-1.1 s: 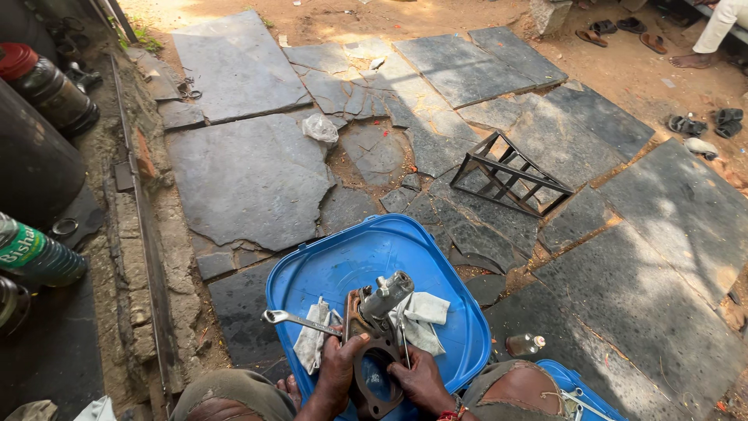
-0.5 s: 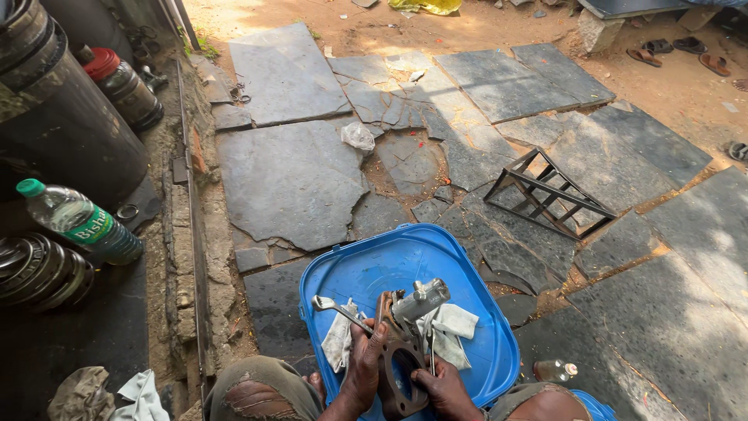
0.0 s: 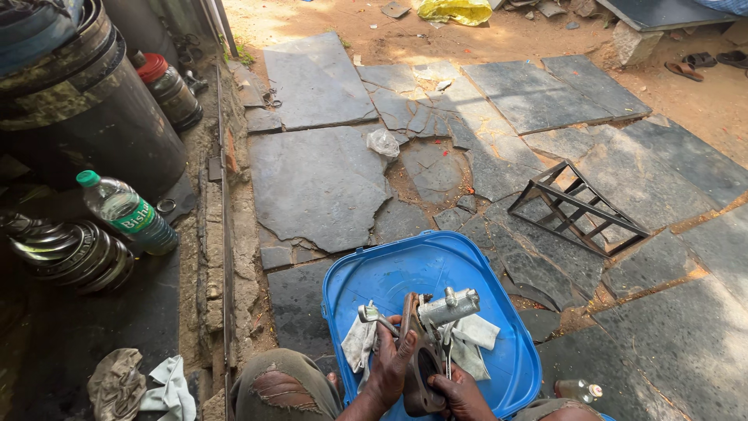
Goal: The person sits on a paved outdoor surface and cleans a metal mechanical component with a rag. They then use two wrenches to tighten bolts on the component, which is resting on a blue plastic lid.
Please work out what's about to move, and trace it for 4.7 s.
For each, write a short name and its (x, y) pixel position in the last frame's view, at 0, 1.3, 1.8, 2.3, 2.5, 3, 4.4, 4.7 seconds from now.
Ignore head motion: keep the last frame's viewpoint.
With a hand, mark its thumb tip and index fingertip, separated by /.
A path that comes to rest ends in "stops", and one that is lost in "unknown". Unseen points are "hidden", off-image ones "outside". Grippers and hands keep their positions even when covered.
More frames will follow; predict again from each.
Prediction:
metal flange assembly with silver cylinder: (423, 345) (427, 343) (420, 349) (424, 342) (434, 338) (453, 325) (412, 349) (410, 348)
long ring wrench: (385, 324) (388, 327) (362, 295) (363, 284) (374, 283) (384, 304) (346, 348) (343, 348)
left hand: (412, 331)/(402, 320) (409, 317)/(407, 324) (384, 307)/(395, 315) (394, 310)/(398, 313) (400, 310)/(402, 311) (390, 308)/(391, 309) (328, 335)/(348, 341) (321, 335)/(341, 341)
right hand: (433, 376)/(429, 369) (434, 382)/(432, 372) (439, 379)/(439, 361) (441, 368)/(434, 363) (448, 367)/(440, 364) (446, 361)/(437, 363) (432, 371)/(440, 363) (450, 365)/(446, 358)

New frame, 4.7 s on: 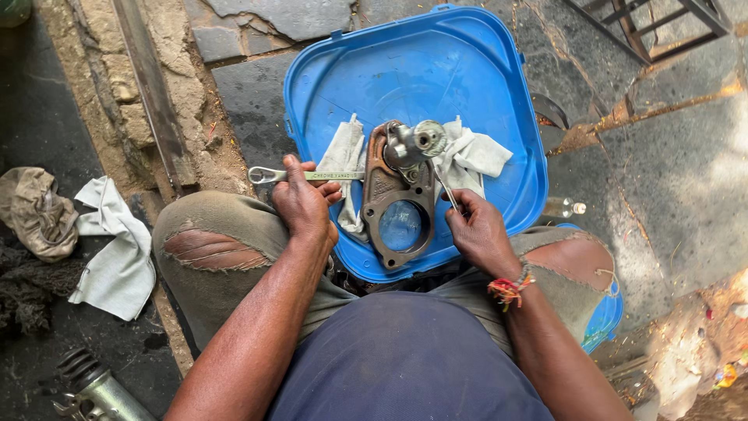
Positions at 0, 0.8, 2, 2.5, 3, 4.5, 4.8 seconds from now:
long ring wrench: (316, 177) (310, 177) (306, 194) (306, 193) (304, 193) (295, 185) (296, 187)
short open-end wrench: (449, 194) (433, 188) (419, 199) (434, 173) (437, 184) (456, 177) (454, 171)
left hand: (286, 159)/(313, 167) (412, 216)/(368, 140) (395, 200)/(380, 128) (398, 201)/(381, 129) (395, 202)/(383, 129) (362, 180)/(353, 159) (351, 176)/(353, 173)
right hand: (444, 208)/(440, 200) (440, 189)/(445, 208) (424, 206)/(417, 220) (439, 173)/(456, 194) (441, 189)/(449, 203) (435, 208)/(434, 206) (439, 203)/(434, 199)

